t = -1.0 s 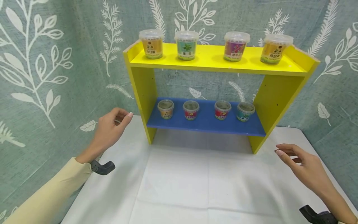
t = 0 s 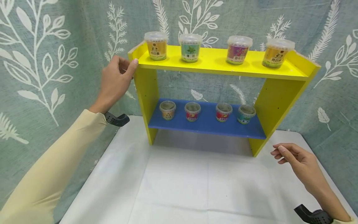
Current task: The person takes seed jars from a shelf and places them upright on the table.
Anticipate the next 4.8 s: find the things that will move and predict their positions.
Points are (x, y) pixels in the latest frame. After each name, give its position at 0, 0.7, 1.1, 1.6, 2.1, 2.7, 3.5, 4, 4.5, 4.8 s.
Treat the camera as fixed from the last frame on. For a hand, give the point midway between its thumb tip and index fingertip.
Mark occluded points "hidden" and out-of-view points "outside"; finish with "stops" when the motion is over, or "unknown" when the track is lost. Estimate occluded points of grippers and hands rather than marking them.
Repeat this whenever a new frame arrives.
orange-label sunflower seed jar: (276, 54) (276, 54) (276, 54) (276, 54) (276, 54) (276, 54) (276, 54) (278, 54) (284, 52) (291, 55)
right hand: (269, 148) (270, 135) (277, 112) (282, 77) (291, 57) (289, 40) (277, 44) (275, 46) (285, 42) (291, 45)

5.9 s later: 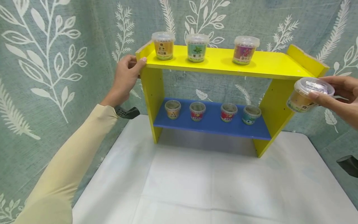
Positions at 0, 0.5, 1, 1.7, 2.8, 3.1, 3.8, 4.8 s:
orange-label sunflower seed jar: (309, 95) (300, 110) (292, 124) (279, 145) (262, 166) (259, 170) (257, 175) (255, 176)
right hand: (307, 84) (298, 104) (288, 120) (275, 141) (258, 162) (254, 166) (252, 171) (250, 172)

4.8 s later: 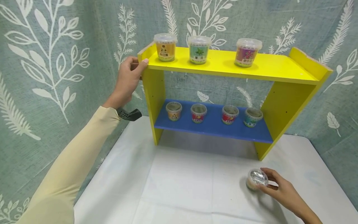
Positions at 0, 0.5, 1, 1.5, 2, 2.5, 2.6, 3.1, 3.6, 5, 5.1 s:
right hand: (251, 175) (263, 156) (270, 137) (266, 118) (264, 100) (262, 80) (261, 76) (258, 58) (254, 49) (244, 46) (245, 46)

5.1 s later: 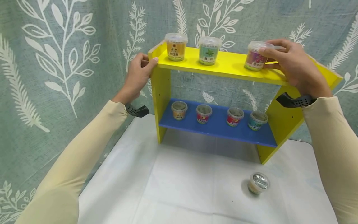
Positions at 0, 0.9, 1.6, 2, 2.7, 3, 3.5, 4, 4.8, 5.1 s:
purple-label seed jar: (258, 55) (271, 61) (281, 71) (284, 78) (277, 96) (271, 106) (267, 119) (258, 133) (249, 151) (245, 155)
right hand: (256, 49) (268, 54) (277, 64) (281, 72) (276, 91) (271, 100) (266, 115) (257, 129) (245, 148) (242, 153)

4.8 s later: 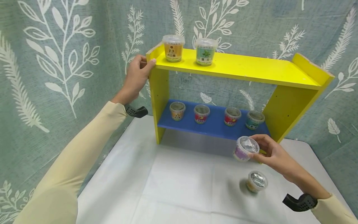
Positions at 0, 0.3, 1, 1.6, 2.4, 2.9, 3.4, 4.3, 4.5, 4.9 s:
purple-label seed jar: (246, 149) (242, 154) (239, 165) (239, 169) (237, 174) stops
right hand: (242, 147) (239, 152) (235, 161) (234, 166) (230, 171) (230, 173) (232, 170) (233, 153) (234, 146) (230, 136)

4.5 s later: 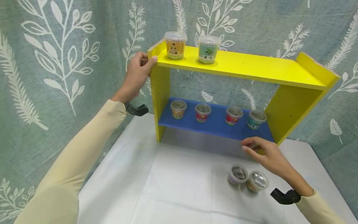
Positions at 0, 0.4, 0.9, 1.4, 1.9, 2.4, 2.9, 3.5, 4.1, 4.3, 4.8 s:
green-label mint seed jar: (209, 50) (209, 50) (209, 50) (209, 50) (209, 50) (209, 50) (209, 50) (208, 50) (212, 51) (214, 50) (216, 52)
right hand: (235, 146) (232, 136) (226, 117) (216, 89) (213, 62) (213, 50) (207, 38) (203, 43) (206, 43) (208, 42) (211, 43)

